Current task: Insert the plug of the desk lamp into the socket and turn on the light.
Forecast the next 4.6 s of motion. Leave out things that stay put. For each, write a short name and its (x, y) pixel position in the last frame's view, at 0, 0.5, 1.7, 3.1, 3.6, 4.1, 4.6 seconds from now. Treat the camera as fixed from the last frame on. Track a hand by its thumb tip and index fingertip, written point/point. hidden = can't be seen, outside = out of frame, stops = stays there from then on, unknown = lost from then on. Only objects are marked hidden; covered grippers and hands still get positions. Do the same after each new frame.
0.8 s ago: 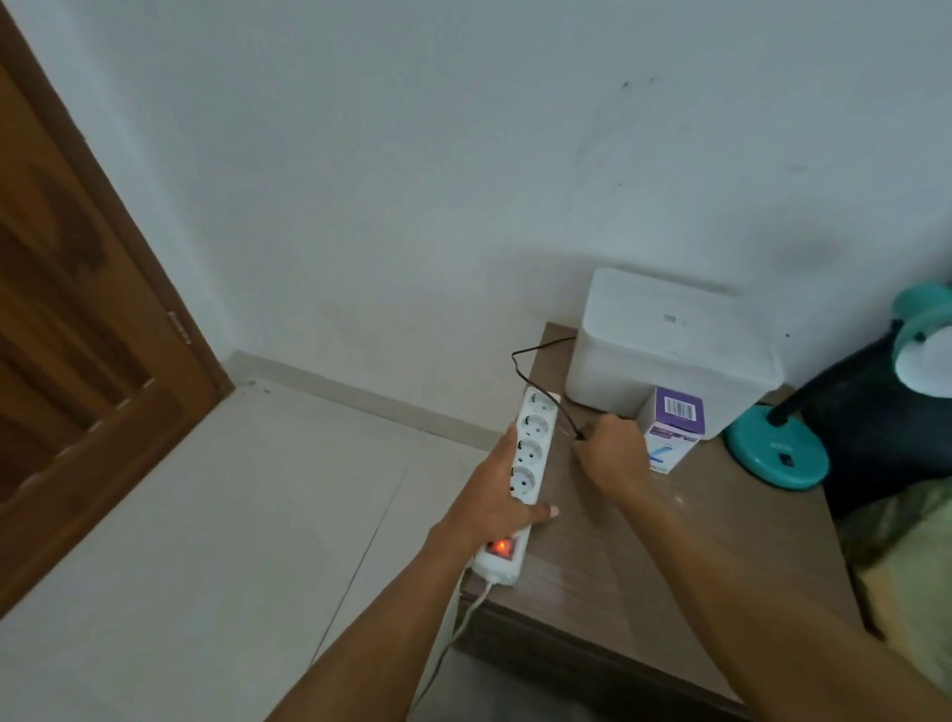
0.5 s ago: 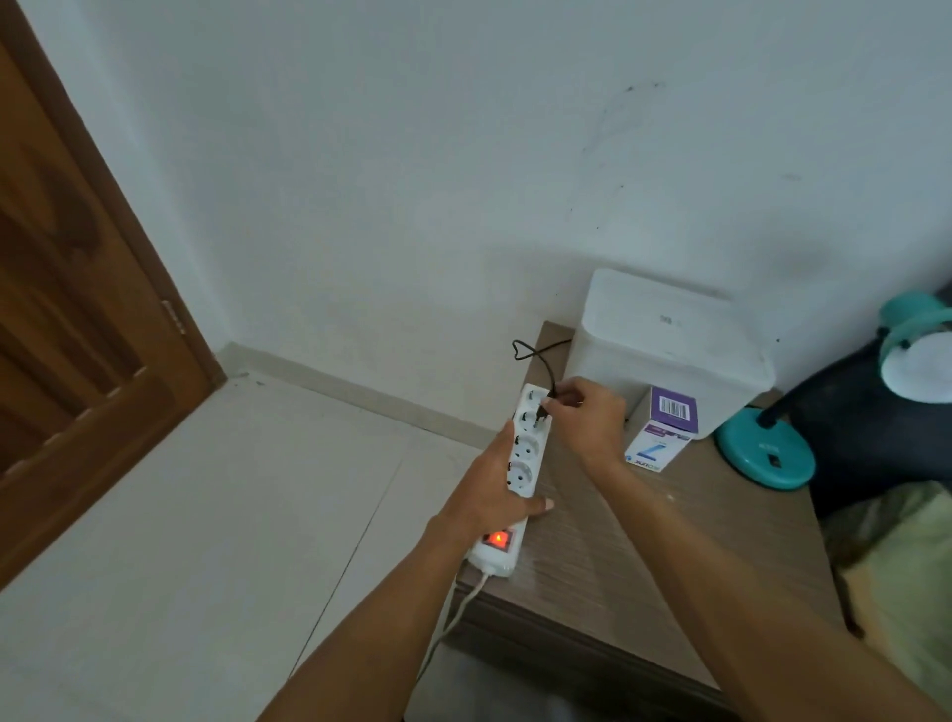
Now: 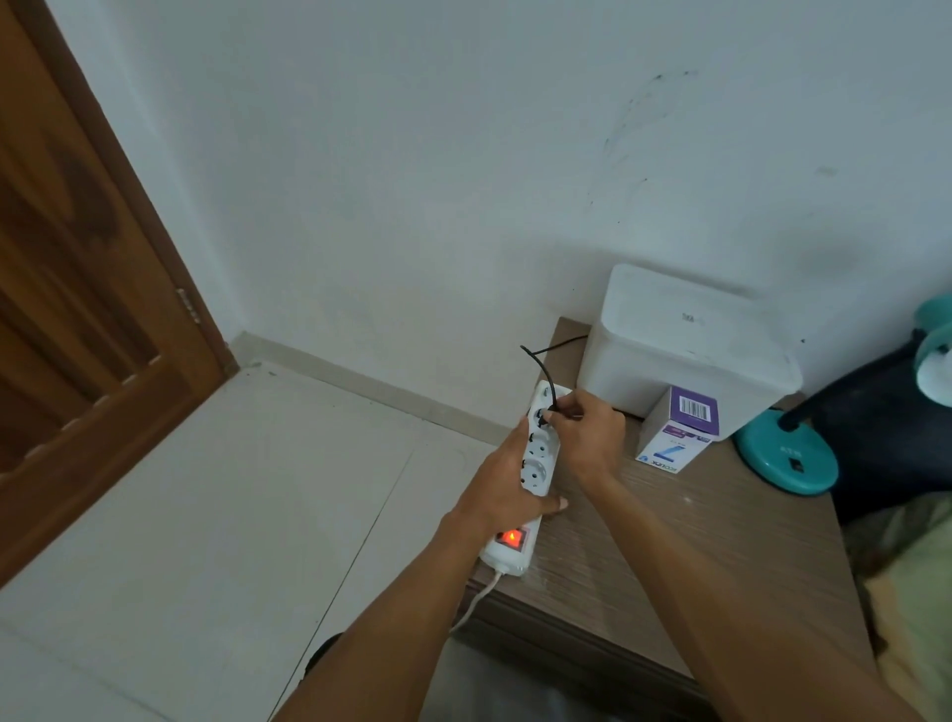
left hand: (570, 502)/(538, 426) (568, 502)/(539, 425) (563, 491)/(567, 425) (776, 480)/(758, 446) (778, 477)/(760, 446) (778, 478)/(762, 446) (778, 488)/(759, 448)
right hand: (547, 413)/(551, 409) (555, 416)/(558, 414) (611, 486)/(621, 461) (785, 491)/(795, 470) stops

